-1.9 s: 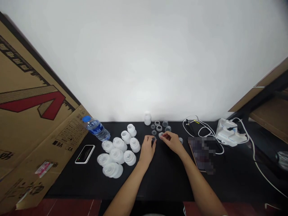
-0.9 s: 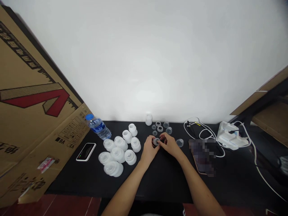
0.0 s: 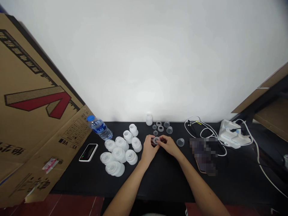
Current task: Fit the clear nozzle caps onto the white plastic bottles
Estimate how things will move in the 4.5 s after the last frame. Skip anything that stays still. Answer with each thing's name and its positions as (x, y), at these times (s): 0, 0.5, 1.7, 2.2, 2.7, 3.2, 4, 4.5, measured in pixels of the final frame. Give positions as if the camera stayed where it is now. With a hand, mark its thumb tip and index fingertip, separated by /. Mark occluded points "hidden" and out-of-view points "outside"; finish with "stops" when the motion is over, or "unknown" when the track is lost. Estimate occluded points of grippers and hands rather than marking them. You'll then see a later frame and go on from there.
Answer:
right hand: (156, 141)/(156, 141) (156, 141)/(156, 139) (158, 139)/(157, 137) (157, 141)/(156, 139) (159, 139)/(157, 139) (160, 138)/(159, 140) (162, 135)/(162, 137) (154, 126)/(152, 121)

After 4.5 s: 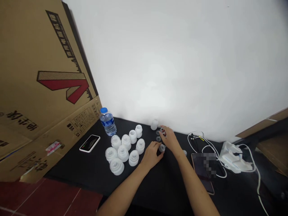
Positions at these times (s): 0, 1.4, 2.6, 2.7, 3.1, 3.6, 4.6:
white plastic bottle: (154, 124) (161, 145) (159, 153) (158, 153) (160, 148) (158, 152) (158, 152)
clear nozzle tip: (162, 148) (171, 152) (172, 144) stops
translucent screw ring: (162, 148) (169, 151) (170, 146) (170, 146) (170, 144) (169, 145) (169, 146)
left hand: (161, 151)/(164, 144) (162, 152)/(163, 141) (162, 143)/(167, 153) (162, 144)/(168, 154) (165, 151)/(164, 142) (162, 143)/(164, 151) (162, 143)/(164, 151)
right hand: (160, 132)/(159, 126) (166, 154)/(167, 153) (174, 142)/(168, 139) (173, 142)/(167, 140) (173, 140)/(171, 143) (172, 143)/(168, 139) (173, 140)/(170, 144)

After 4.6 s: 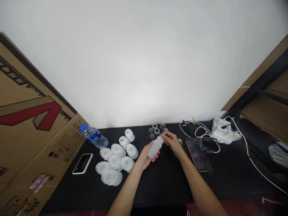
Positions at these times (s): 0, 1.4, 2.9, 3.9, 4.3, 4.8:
white plastic bottle: (154, 149) (156, 149) (154, 144) (156, 146) (158, 146) (157, 141)
clear dome cap: (180, 142) (180, 142) (169, 132) (164, 138) (164, 138) (161, 134)
left hand: (153, 140)/(158, 146) (155, 141)/(160, 146) (157, 144)/(155, 140) (158, 147)/(156, 143) (160, 148)/(157, 142) (156, 148)/(153, 139)
right hand: (162, 134)/(162, 137) (160, 136)/(158, 134) (172, 129)/(173, 129) (163, 134)/(168, 140) (163, 133)/(167, 138) (154, 140)/(154, 138)

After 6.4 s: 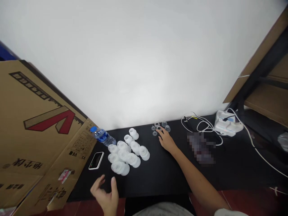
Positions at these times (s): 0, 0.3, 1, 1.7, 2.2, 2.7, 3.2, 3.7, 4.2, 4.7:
clear nozzle tip: (155, 133) (155, 133) (157, 134) (156, 139) (156, 139) (156, 138) (156, 139) (158, 138) stops
translucent screw ring: (159, 129) (160, 134) (164, 129) (159, 136) stops
left hand: (116, 177)/(105, 174) (155, 169)/(154, 158) (157, 136)/(157, 131) (157, 139)/(157, 135) (158, 140)/(157, 134) (159, 139)/(157, 135) (159, 139)/(157, 135) (160, 139)/(158, 134) stops
right hand: (160, 136)/(156, 130) (160, 137)/(157, 132) (163, 131)/(164, 127) (158, 136)/(158, 135) (158, 135)/(158, 134) (159, 134)/(160, 135) (158, 136)/(158, 135) (160, 134)/(160, 136) stops

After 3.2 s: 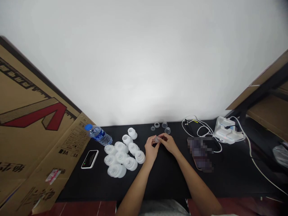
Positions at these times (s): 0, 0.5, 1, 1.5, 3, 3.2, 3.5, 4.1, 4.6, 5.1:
white plastic bottle: (132, 133) (132, 133) (132, 133) (132, 133) (133, 133) (138, 134) (164, 122) (157, 136) (155, 138) (154, 139)
clear nozzle tip: (156, 140) (158, 139) (159, 139) (159, 140) hidden hidden (157, 137) (164, 139) (168, 136) (165, 139)
translucent screw ring: (157, 140) (158, 139) (159, 139) (159, 140) hidden hidden (156, 138) (162, 139) (165, 136) (162, 139)
right hand: (158, 138)/(158, 137) (160, 136)/(160, 138) (161, 135)/(161, 137) (161, 136)/(161, 137) (136, 135)/(130, 130) (139, 135)/(137, 134) (160, 133)/(163, 127) (163, 134)/(163, 138) (166, 132)/(165, 133) (162, 142)/(162, 135)

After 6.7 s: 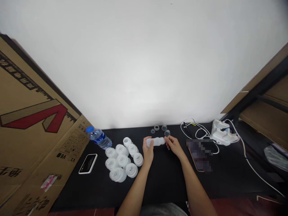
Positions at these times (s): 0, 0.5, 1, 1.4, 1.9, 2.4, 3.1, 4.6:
white plastic bottle: (154, 142) (155, 142) (154, 142) (156, 142) (151, 140) (149, 140) (155, 140) (142, 152)
clear nozzle tip: (166, 140) (166, 141) (166, 139) (167, 139) (161, 133) (159, 133) (166, 136) hidden
translucent screw ring: (162, 141) (163, 141) (162, 139) (164, 140) (158, 135) (156, 136) (162, 137) hidden
clear dome cap: (167, 133) (167, 133) (167, 133) (167, 133) (167, 133) (166, 136) (166, 136) (144, 151)
left hand: (152, 139)/(151, 138) (153, 140)/(152, 138) (153, 139)/(152, 138) (154, 140)/(152, 139) (150, 139)/(147, 137) (147, 138)/(144, 136) (155, 140)/(151, 138) (166, 155)/(168, 156)
right hand: (165, 137)/(166, 143) (165, 137)/(167, 144) (161, 142)/(160, 138) (163, 140)/(161, 139) (169, 134)/(168, 131) (167, 135)/(169, 133) (168, 134)/(168, 140) (154, 149)/(152, 144)

